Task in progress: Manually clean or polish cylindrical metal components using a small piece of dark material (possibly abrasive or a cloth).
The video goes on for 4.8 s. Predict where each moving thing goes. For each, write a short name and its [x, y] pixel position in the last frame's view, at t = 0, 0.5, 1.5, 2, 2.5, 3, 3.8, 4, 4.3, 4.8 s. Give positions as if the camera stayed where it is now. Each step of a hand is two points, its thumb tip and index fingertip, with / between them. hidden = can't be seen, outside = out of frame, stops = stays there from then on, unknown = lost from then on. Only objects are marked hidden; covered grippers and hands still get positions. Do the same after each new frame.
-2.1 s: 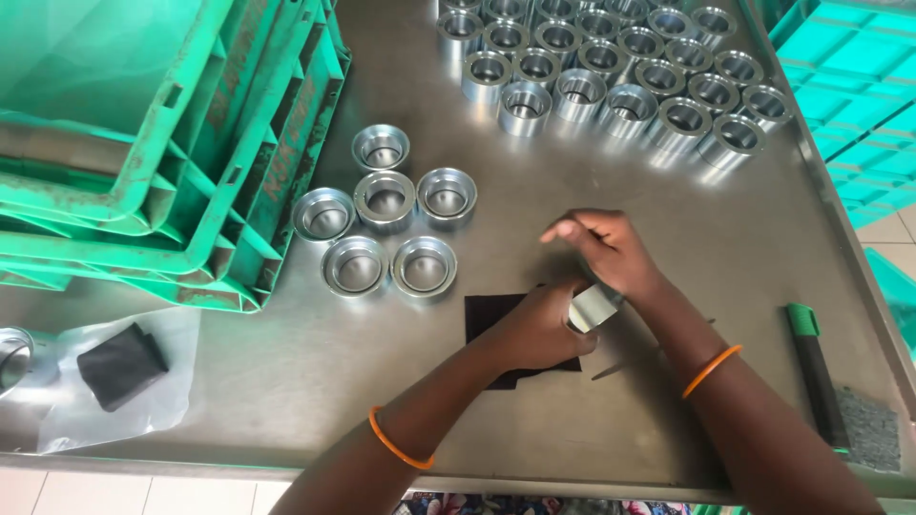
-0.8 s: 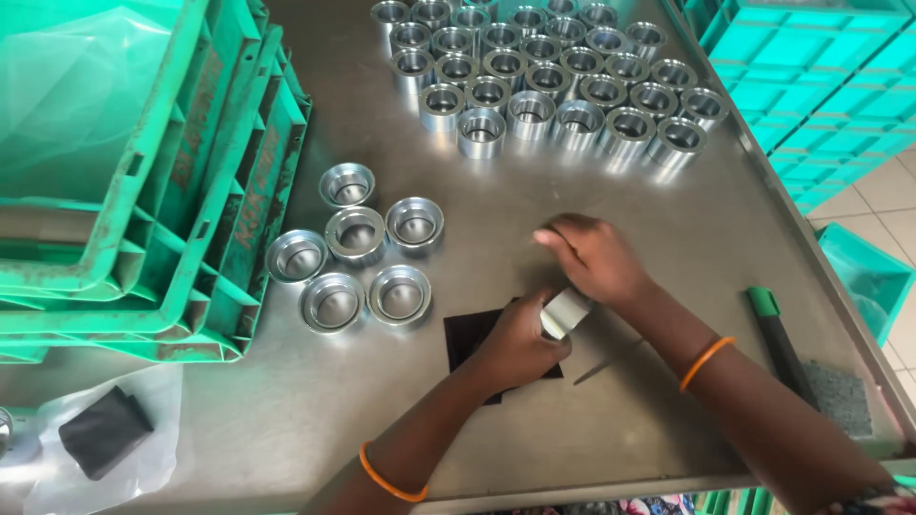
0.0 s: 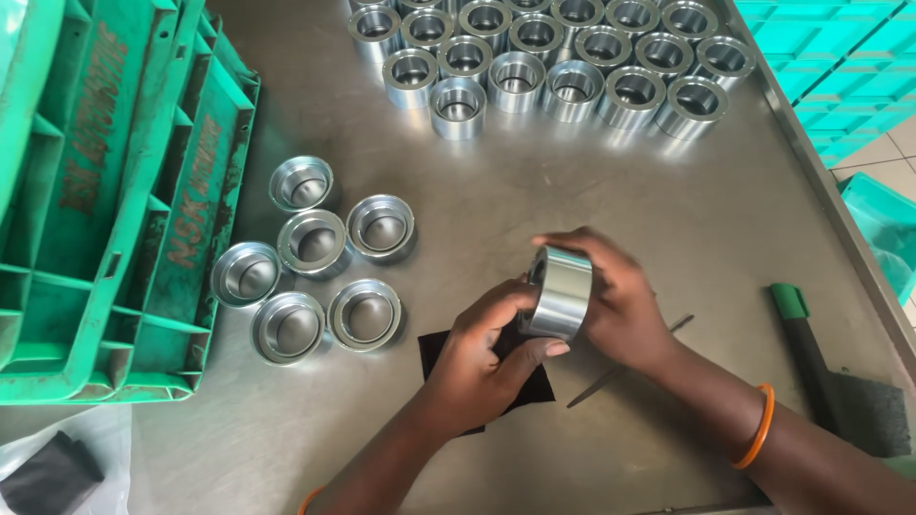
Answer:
shiny steel ring: [560, 292] [550, 294] [476, 297] [466, 322] [410, 259] stops
shiny steel ring: [694, 107] [694, 107] [694, 107] [694, 107] [688, 134] [552, 303] [544, 293] [544, 299] [540, 297] [491, 269]
left hand: [562, 345]/[552, 313] [560, 346]/[553, 316] [403, 260]/[495, 251] [450, 295]/[440, 225] [466, 286]/[459, 236] [565, 347]/[552, 315] [553, 349]/[538, 317] [556, 354]/[538, 320] [552, 352]/[537, 314] [441, 258]/[485, 259]
right hand: [552, 284]/[541, 243] [550, 303]/[523, 269] [506, 371]/[491, 335] [500, 426]/[470, 371] [647, 168]/[656, 125] [535, 283]/[524, 249] [539, 292]/[519, 245] [535, 293]/[518, 240] [537, 289]/[519, 238] [517, 287]/[503, 256]

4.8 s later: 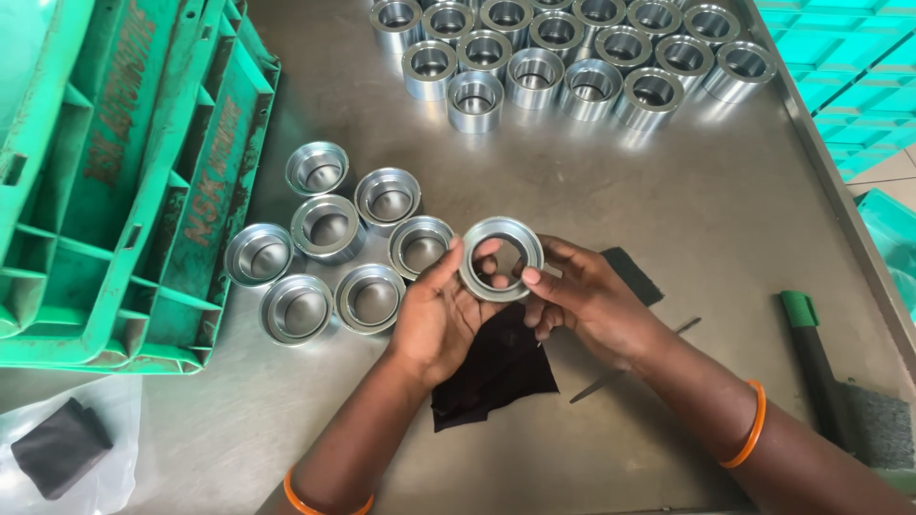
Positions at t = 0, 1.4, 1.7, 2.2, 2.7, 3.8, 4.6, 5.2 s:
shiny steel ring: [422, 248] [446, 193] [401, 212] [399, 232] stops
shiny steel ring: [501, 259] [397, 257] [373, 281] [380, 296] stops
shiny steel ring: [475, 102] [475, 102] [475, 102] [475, 102] [475, 102] [540, 301] [446, 242] [497, 272]
shiny steel ring: [371, 299] [371, 299] [346, 343] [347, 367] stops
black cloth: [494, 372] [494, 372] [494, 372] [494, 372] [483, 387] [500, 385] [500, 385] [457, 424]
left hand: [453, 245]/[495, 250] [478, 206]/[457, 170] [440, 234]/[430, 190] [584, 375]/[561, 309] [575, 383]/[575, 333] [554, 357]/[545, 308] [488, 280]/[466, 246] [505, 313]/[488, 272]
right hand: [525, 278]/[512, 248] [570, 238]/[569, 232] [571, 243]/[568, 234] [566, 253]/[562, 230] [493, 169]/[490, 129] [540, 276]/[516, 248] [508, 325]/[504, 294] [532, 368]/[532, 352]

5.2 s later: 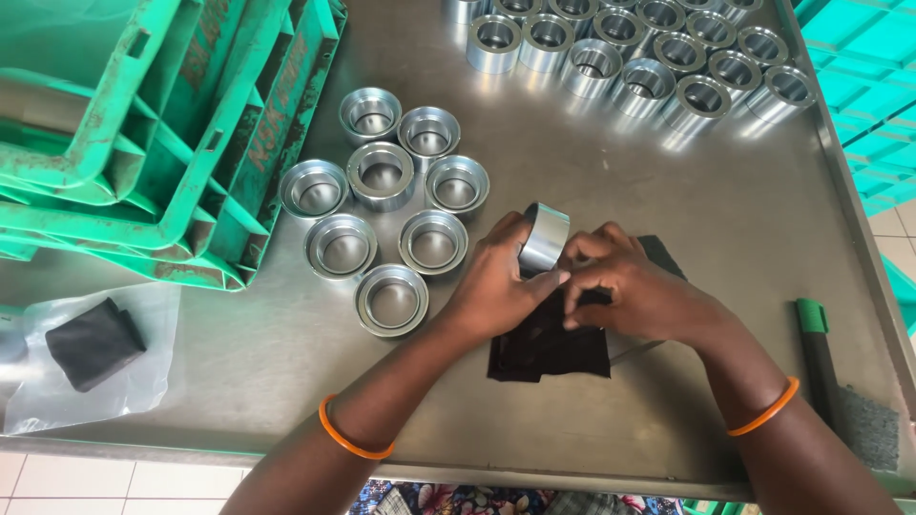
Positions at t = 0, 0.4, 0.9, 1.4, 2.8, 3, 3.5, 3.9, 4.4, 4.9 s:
shiny steel ring: [542, 239] [538, 237] [547, 237] hidden hidden hidden [568, 244] [590, 253] [584, 249] [596, 262]
black cloth: [548, 343] [542, 348] [547, 389] [526, 301] [51, 365] [457, 288] [686, 241] [633, 228] [687, 207] [750, 181]
left hand: [559, 272]/[547, 231] [557, 268]/[543, 237] [565, 273]/[546, 226] [543, 230]/[526, 184] [634, 192]/[626, 133] [617, 270]/[622, 224] [586, 290]/[583, 243] [622, 292]/[598, 266] [618, 292]/[613, 253] [629, 311]/[629, 267]
right hand: [573, 329]/[575, 314] [565, 354]/[552, 324] [574, 351]/[576, 328] [577, 246]/[563, 210] [315, 211]/[268, 190] [582, 211]/[527, 192] [700, 217]/[673, 181] [653, 208]/[634, 198] [619, 261]/[605, 223] [620, 252]/[621, 215]

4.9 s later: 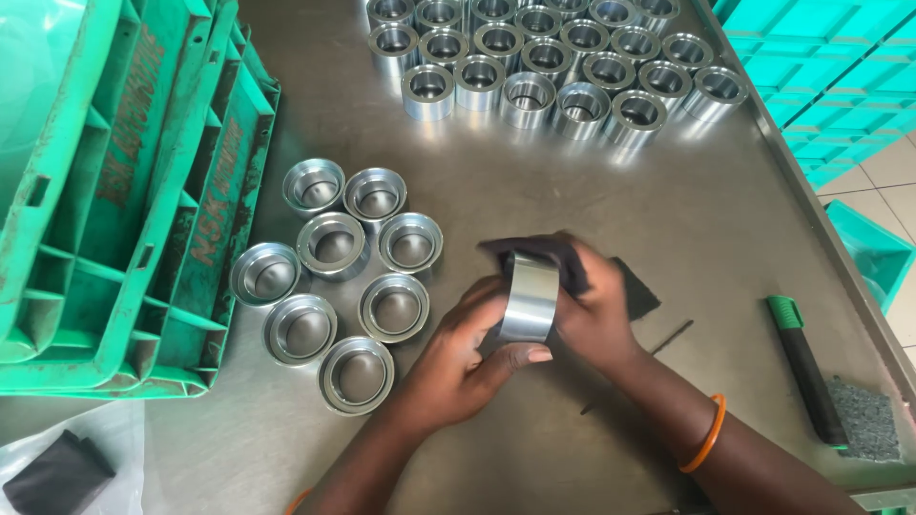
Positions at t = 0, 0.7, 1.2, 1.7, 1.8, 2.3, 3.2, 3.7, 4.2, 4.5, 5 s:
black cloth: [551, 257] [544, 258] [539, 252] [513, 267] [530, 268] [525, 270] [575, 275] [550, 257] [557, 260] [547, 277] [547, 356]
left hand: [544, 355]/[541, 309] [539, 358]/[536, 320] [538, 359]/[538, 324] [546, 356]/[534, 312] [542, 350]/[539, 324] [542, 365]/[536, 327] [539, 350]/[536, 313] [538, 364]/[537, 322] [534, 354]/[539, 325] [535, 354]/[538, 320] [534, 350]/[525, 296]
right hand: [536, 291]/[529, 257] [512, 294]/[511, 271] [515, 286]/[511, 273] [509, 311]/[503, 287] [514, 307]/[511, 274] [513, 305]/[506, 274] [526, 287]/[556, 274] [532, 294]/[529, 270] [536, 289]/[530, 258] [521, 291]/[521, 263] [509, 291]/[500, 285]

